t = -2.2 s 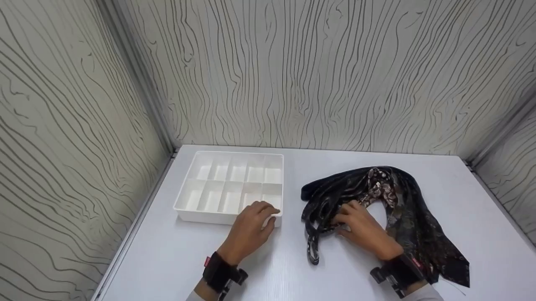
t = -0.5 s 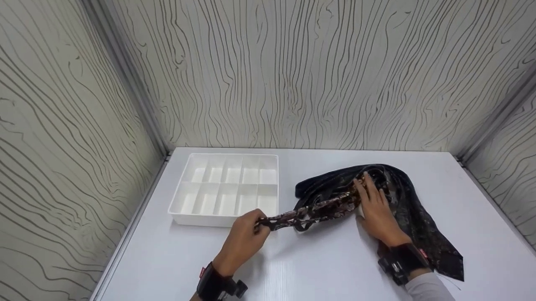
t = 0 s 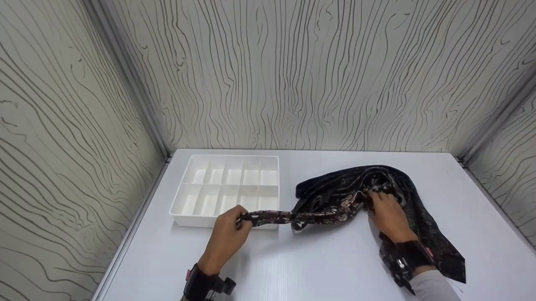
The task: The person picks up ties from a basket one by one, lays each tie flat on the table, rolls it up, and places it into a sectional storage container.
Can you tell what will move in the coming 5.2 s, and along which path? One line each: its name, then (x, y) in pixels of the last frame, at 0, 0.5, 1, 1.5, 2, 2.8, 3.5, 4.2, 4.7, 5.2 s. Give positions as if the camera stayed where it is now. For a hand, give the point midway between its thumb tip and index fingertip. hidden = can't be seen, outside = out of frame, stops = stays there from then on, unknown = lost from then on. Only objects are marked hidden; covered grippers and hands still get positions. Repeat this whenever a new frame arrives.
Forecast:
black tie with pink flowers: (329, 214) (317, 214) (311, 218) (308, 224) (303, 224) (293, 215) (286, 237) (291, 260) (297, 251) (296, 251)
left hand: (256, 228) (234, 222) (225, 220) (219, 221) (210, 218) (188, 217) (174, 219) (172, 232) (182, 247) (177, 250)
right hand: (376, 207) (381, 215) (381, 228) (379, 223) (380, 222) (381, 219) (375, 249) (391, 264) (403, 255) (400, 254)

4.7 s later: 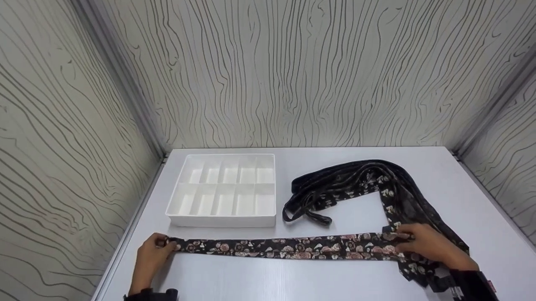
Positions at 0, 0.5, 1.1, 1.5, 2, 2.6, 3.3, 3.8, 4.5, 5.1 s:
black tie with pink flowers: (293, 248) (293, 248) (296, 249) (298, 248) (302, 248) (306, 248) (300, 248) (317, 243) (325, 247) (322, 248)
left hand: (179, 247) (174, 250) (177, 250) (189, 247) (195, 247) (208, 246) (227, 245) (236, 246) (243, 255) (244, 255)
right hand: (399, 250) (396, 248) (383, 244) (332, 262) (329, 263) (328, 262) (311, 262) (301, 259) (269, 260) (249, 258)

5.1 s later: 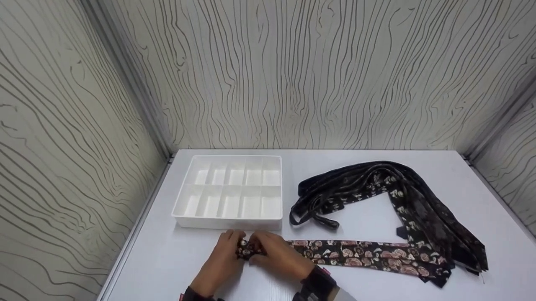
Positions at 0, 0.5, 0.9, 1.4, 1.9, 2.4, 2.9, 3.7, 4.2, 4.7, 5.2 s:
black tie with pink flowers: (328, 252) (328, 252) (328, 254) (327, 254) (329, 255) (331, 255) (329, 254) (325, 254) (282, 262) stops
left hand: (249, 256) (258, 260) (264, 262) (270, 265) (277, 266) (282, 269) (284, 268) (284, 270) (286, 270) (286, 272) (291, 273)
right hand: (255, 260) (259, 260) (265, 262) (271, 266) (278, 266) (281, 269) (283, 269) (283, 270) (285, 271) (288, 273) (292, 274)

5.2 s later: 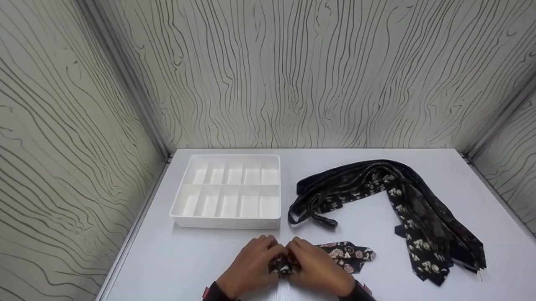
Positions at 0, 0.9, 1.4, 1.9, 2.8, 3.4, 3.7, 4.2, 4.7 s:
black tie with pink flowers: (282, 264) (287, 263) (287, 264) (290, 264) (295, 265) (297, 267) (297, 264) stops
left hand: (289, 272) (294, 270) (297, 272) (297, 270) (304, 272) (305, 273) (307, 274) (301, 260) (305, 260)
right hand: (290, 273) (293, 271) (293, 271) (296, 271) (298, 271) (301, 272) (301, 271) (311, 268) (304, 262)

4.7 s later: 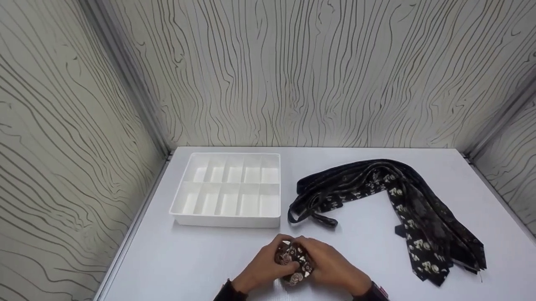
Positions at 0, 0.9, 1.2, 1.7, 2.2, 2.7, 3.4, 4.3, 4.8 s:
black tie with pink flowers: (294, 260) (291, 251) (276, 234) (249, 207) (230, 188) (228, 189) (229, 191) stops
left hand: (304, 259) (300, 256) (285, 239) (259, 212) (239, 196) stops
right hand: (304, 261) (302, 254) (305, 232) (286, 209) (284, 209) (284, 209) (283, 209) (284, 208) (294, 205)

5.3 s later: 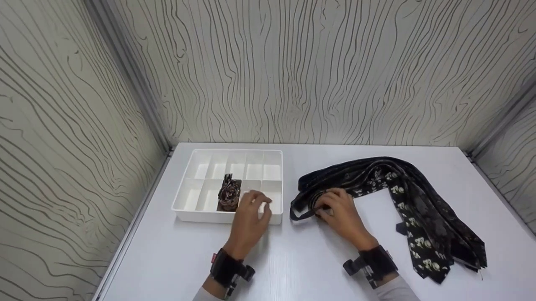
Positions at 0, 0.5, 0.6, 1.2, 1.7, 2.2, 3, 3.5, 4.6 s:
dark tie with ring pattern: (382, 165) (381, 166) (380, 165) (381, 166) (377, 168) (368, 165) (355, 176) (348, 170) (303, 244)
left hand: (276, 210) (302, 221) (302, 221) (300, 214) (292, 208) (280, 203) (259, 199) (254, 198) (207, 224)
right hand: (323, 217) (317, 230) (317, 230) (317, 204) (347, 189) (379, 172) (402, 178) (417, 165) (405, 258)

